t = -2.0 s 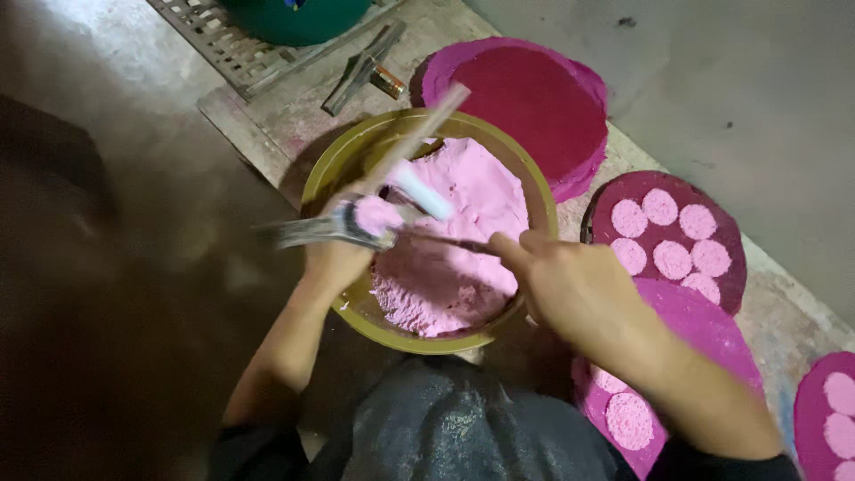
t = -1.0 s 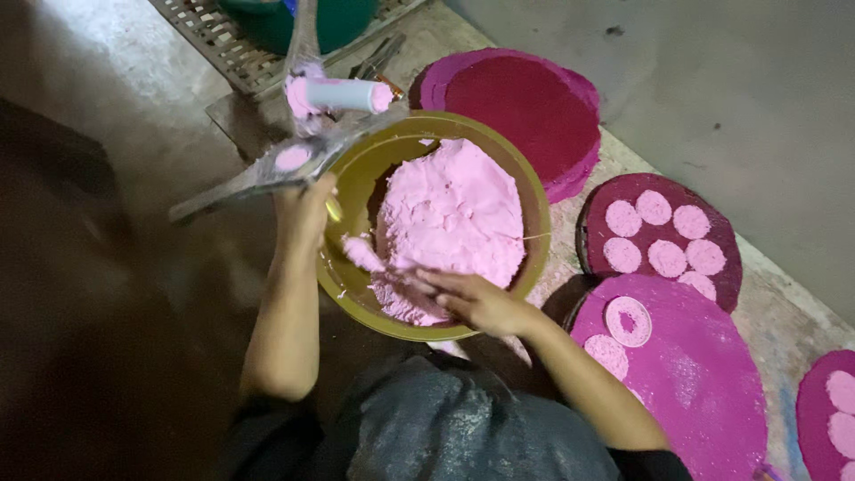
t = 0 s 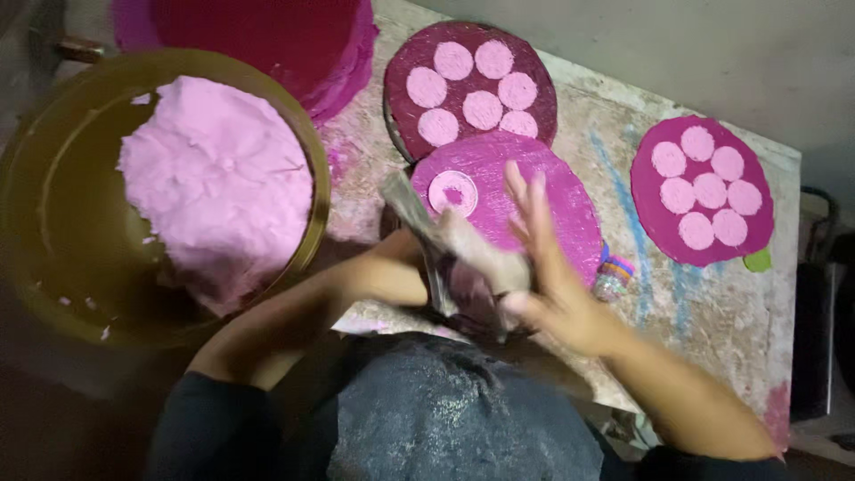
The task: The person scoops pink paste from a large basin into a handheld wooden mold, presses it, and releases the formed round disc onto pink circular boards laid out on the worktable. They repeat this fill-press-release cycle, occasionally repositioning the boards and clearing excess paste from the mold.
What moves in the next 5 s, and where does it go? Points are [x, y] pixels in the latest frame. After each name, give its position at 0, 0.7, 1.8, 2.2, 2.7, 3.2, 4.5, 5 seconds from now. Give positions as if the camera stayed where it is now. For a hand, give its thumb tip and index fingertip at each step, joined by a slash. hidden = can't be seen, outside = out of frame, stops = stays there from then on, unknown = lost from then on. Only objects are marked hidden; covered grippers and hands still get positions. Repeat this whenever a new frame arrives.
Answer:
wooden dough press with brass barrel and plunger: [465, 267] [506, 164] [589, 229] [635, 273] [672, 315] [658, 292] [476, 189] [456, 182]
small white ring mold: [453, 195] [453, 195] [452, 203] [461, 263] [465, 268] [447, 218] stops
round magenta mat on a woven tray: [508, 214] [508, 214] [496, 233] [502, 230] stops
left hand: [483, 289]/[484, 270] [425, 69]/[443, 63] [433, 156]/[442, 133] [424, 273]/[394, 234] [468, 299]/[461, 232] [453, 236]/[433, 181] [394, 114]/[405, 122] [371, 94]/[386, 108]
right hand: [505, 310]/[521, 201] [561, 186]/[543, 235] [638, 305]/[554, 248] [661, 360]/[581, 282] [674, 403]/[615, 310] [665, 378]/[600, 300] [508, 208]/[516, 236] [485, 206]/[485, 222]

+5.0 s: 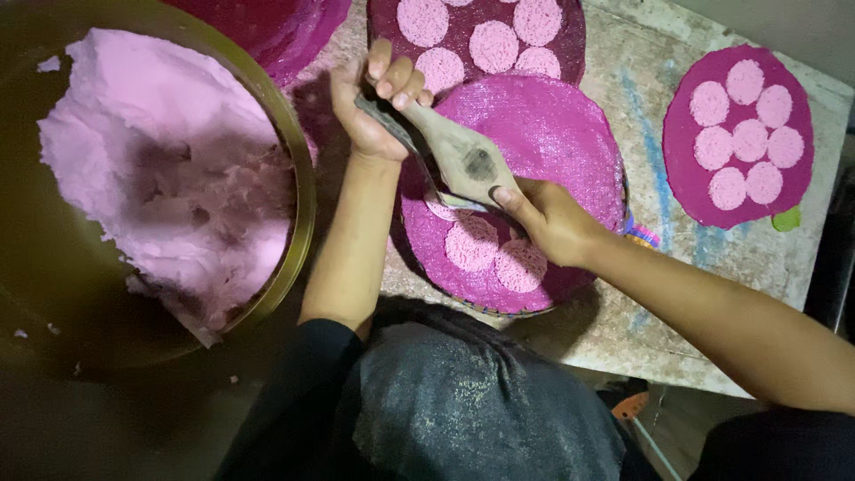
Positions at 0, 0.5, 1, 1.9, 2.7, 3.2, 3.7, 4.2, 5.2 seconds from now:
wooden dough press with brass barrel and plunger: [465, 163] [484, 156] [550, 170] [702, 276] [646, 253] [507, 181] [500, 178] [481, 183] [320, 468]
small white ring mold: [449, 196] [449, 196] [449, 196] [449, 196] [466, 196] [456, 179] stops
left hand: [351, 48]/[373, 68] [380, 42]/[399, 60] [440, 160]/[443, 114] [442, 146]/[421, 88] [460, 223]/[463, 190] [407, 68]/[429, 98] [410, 78]/[419, 106] [399, 79]/[405, 108] [280, 467]/[299, 443]
right hand: [500, 191]/[497, 201] [521, 182]/[519, 197] [581, 236]/[553, 210] [706, 349]/[678, 282] [658, 314]/[608, 277] [555, 192]/[547, 226] [535, 196]/[544, 209] [514, 196]/[519, 202] outside/[405, 426]

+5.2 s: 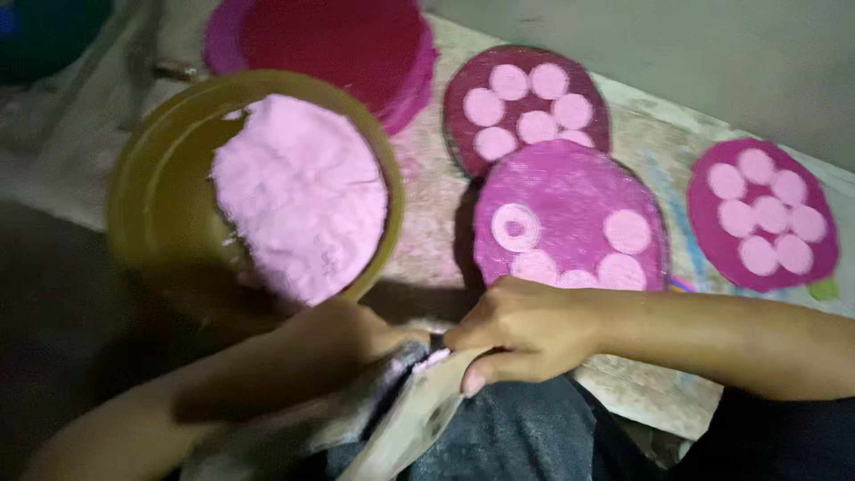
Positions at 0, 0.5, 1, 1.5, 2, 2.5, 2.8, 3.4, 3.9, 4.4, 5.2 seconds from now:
wooden dough press with brass barrel and plunger: [407, 394] [234, 246] [120, 218] [115, 221] [205, 216] [250, 226] [245, 207] [246, 207] [177, 166] [174, 177] [145, 175]
metal scraping knife: hidden hidden [263, 267] [284, 259] [331, 227] [275, 216] [258, 203] [276, 207] [280, 232] [280, 195] [294, 143]
left hand: [374, 392]/[384, 387] [253, 292]/[279, 288] [163, 223]/[162, 220] [163, 226]/[159, 219] [222, 214]/[207, 194] [268, 233]/[263, 204] [248, 229]/[232, 178] [246, 210]/[240, 167] [209, 161]/[159, 127] [203, 198]/[201, 189] [197, 211]/[193, 196]
right hand: [475, 392]/[478, 370] [359, 152]/[321, 140] [282, 261]/[294, 260] [310, 260]/[318, 257] [360, 226]/[341, 223] [306, 227]/[299, 218] [294, 219]/[283, 199] [302, 218]/[290, 200] [312, 244]/[282, 215] [295, 201]/[258, 178] [316, 163]/[290, 139]

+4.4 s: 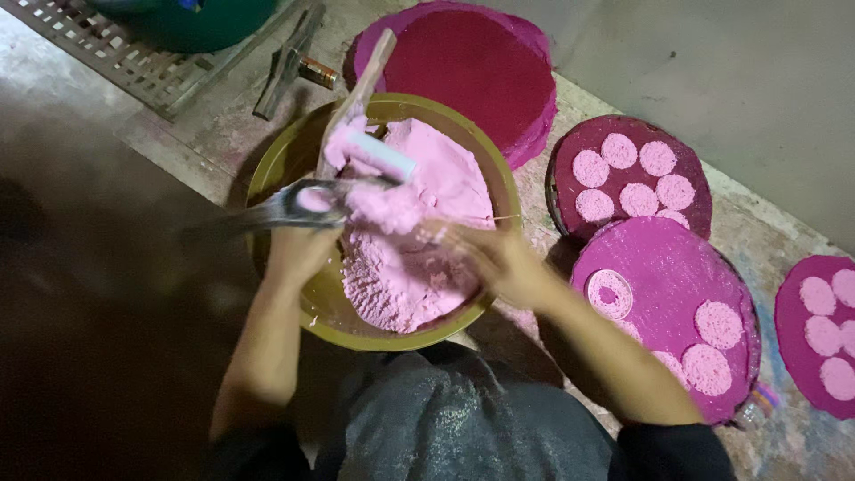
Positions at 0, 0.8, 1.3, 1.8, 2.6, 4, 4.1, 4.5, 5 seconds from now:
wooden dough press with brass barrel and plunger: [325, 187] [322, 187] [361, 191] [307, 201] [557, 375] [680, 297] [693, 300] [687, 306] [762, 331]
metal scraping knife: [430, 230] [431, 176] [412, 175] [383, 197] [399, 272] stops
small white ring mold: [609, 294] [609, 294] [609, 294] [609, 294] [609, 294] [609, 294] [609, 294] [609, 294] [610, 312]
left hand: [344, 211]/[342, 202] [356, 228]/[353, 213] [395, 231]/[392, 205] [320, 260]/[333, 236] [535, 379]/[538, 347] [620, 199]/[638, 211] [628, 199]/[648, 209] [610, 219]/[621, 256] [589, 324]/[604, 290]
right hand: [456, 242]/[435, 216] [458, 204]/[439, 176] [424, 205]/[417, 190] [399, 233]/[373, 202] [646, 441]/[678, 412] [725, 331]/[688, 370] [728, 334]/[697, 375] [749, 345]/[693, 363] [820, 398]/[729, 352]

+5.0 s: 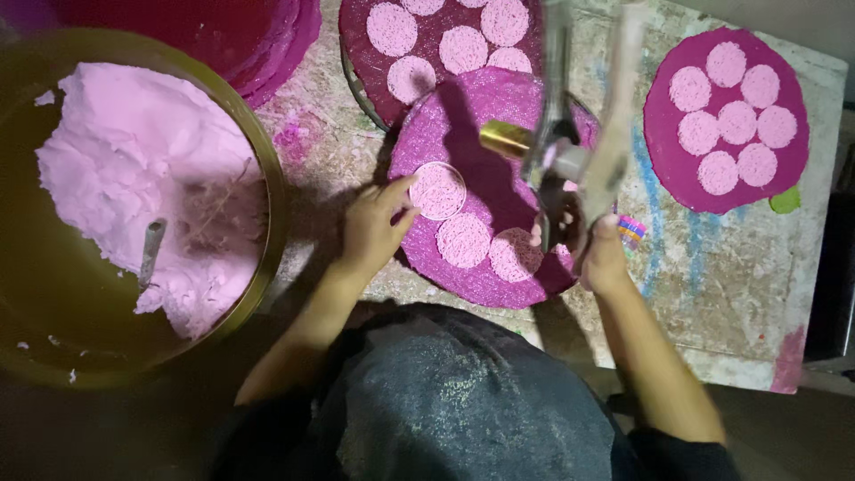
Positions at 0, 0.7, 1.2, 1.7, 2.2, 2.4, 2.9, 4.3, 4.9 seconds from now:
wooden dough press with brass barrel and plunger: [568, 160] [631, 213] [643, 228] [650, 225] [573, 222] [487, 241] [452, 180] [468, 164] [612, 218]
small white ring mold: [437, 191] [437, 190] [455, 129] [440, 186] [444, 204] stops
left hand: [419, 212]/[416, 171] [435, 225]/[448, 137] [417, 137]/[397, 91] [430, 218]/[432, 212] [455, 229]/[451, 193] [363, 124]/[445, 118] [326, 86]/[355, 105] [366, 60]/[385, 84] [434, 239]/[449, 167]
right hand: [614, 220]/[553, 191] [654, 281]/[598, 226] [668, 297]/[606, 238] [668, 304]/[604, 243] [605, 276]/[554, 257] [547, 259]/[522, 285] [494, 206]/[510, 235] [497, 186]/[505, 189] [616, 285]/[574, 238]

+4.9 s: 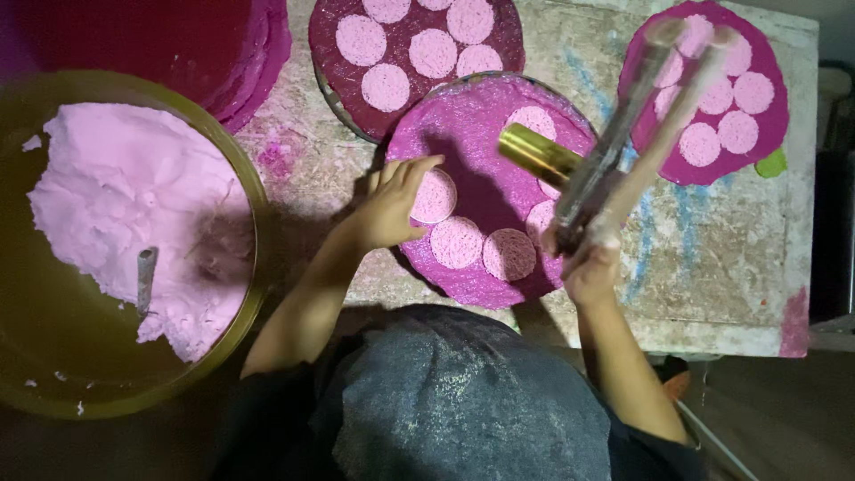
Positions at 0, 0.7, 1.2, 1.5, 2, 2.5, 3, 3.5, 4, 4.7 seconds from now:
wooden dough press with brass barrel and plunger: [594, 187] [667, 250] [454, 431] [291, 436] [57, 331] [53, 271] [55, 266] [3, 303] outside [108, 260]
metal scraping knife: [146, 281] [146, 281] [146, 281] [146, 281] [146, 281] [145, 279] [144, 277] [143, 276] [205, 272] [99, 249]
small white ring mold: [429, 195] [546, 201] [501, 178] stops
left hand: [427, 232]/[433, 159] [540, 265]/[591, 191] [427, 417]/[432, 392] [265, 408]/[263, 378] [32, 389]/[83, 344] [112, 285]/[57, 261] [94, 262]/outside [37, 281]/[11, 281] [24, 293]/outside [152, 267]/[77, 219]
right hand: [605, 251]/[561, 212] [624, 308]/[617, 298] [533, 479]/[524, 391] [338, 474]/[336, 429] [238, 270]/[210, 252] [63, 282]/outside [68, 317]/[19, 310] [183, 230]/[166, 213] [243, 265]/[217, 260] [168, 229]/[167, 210]

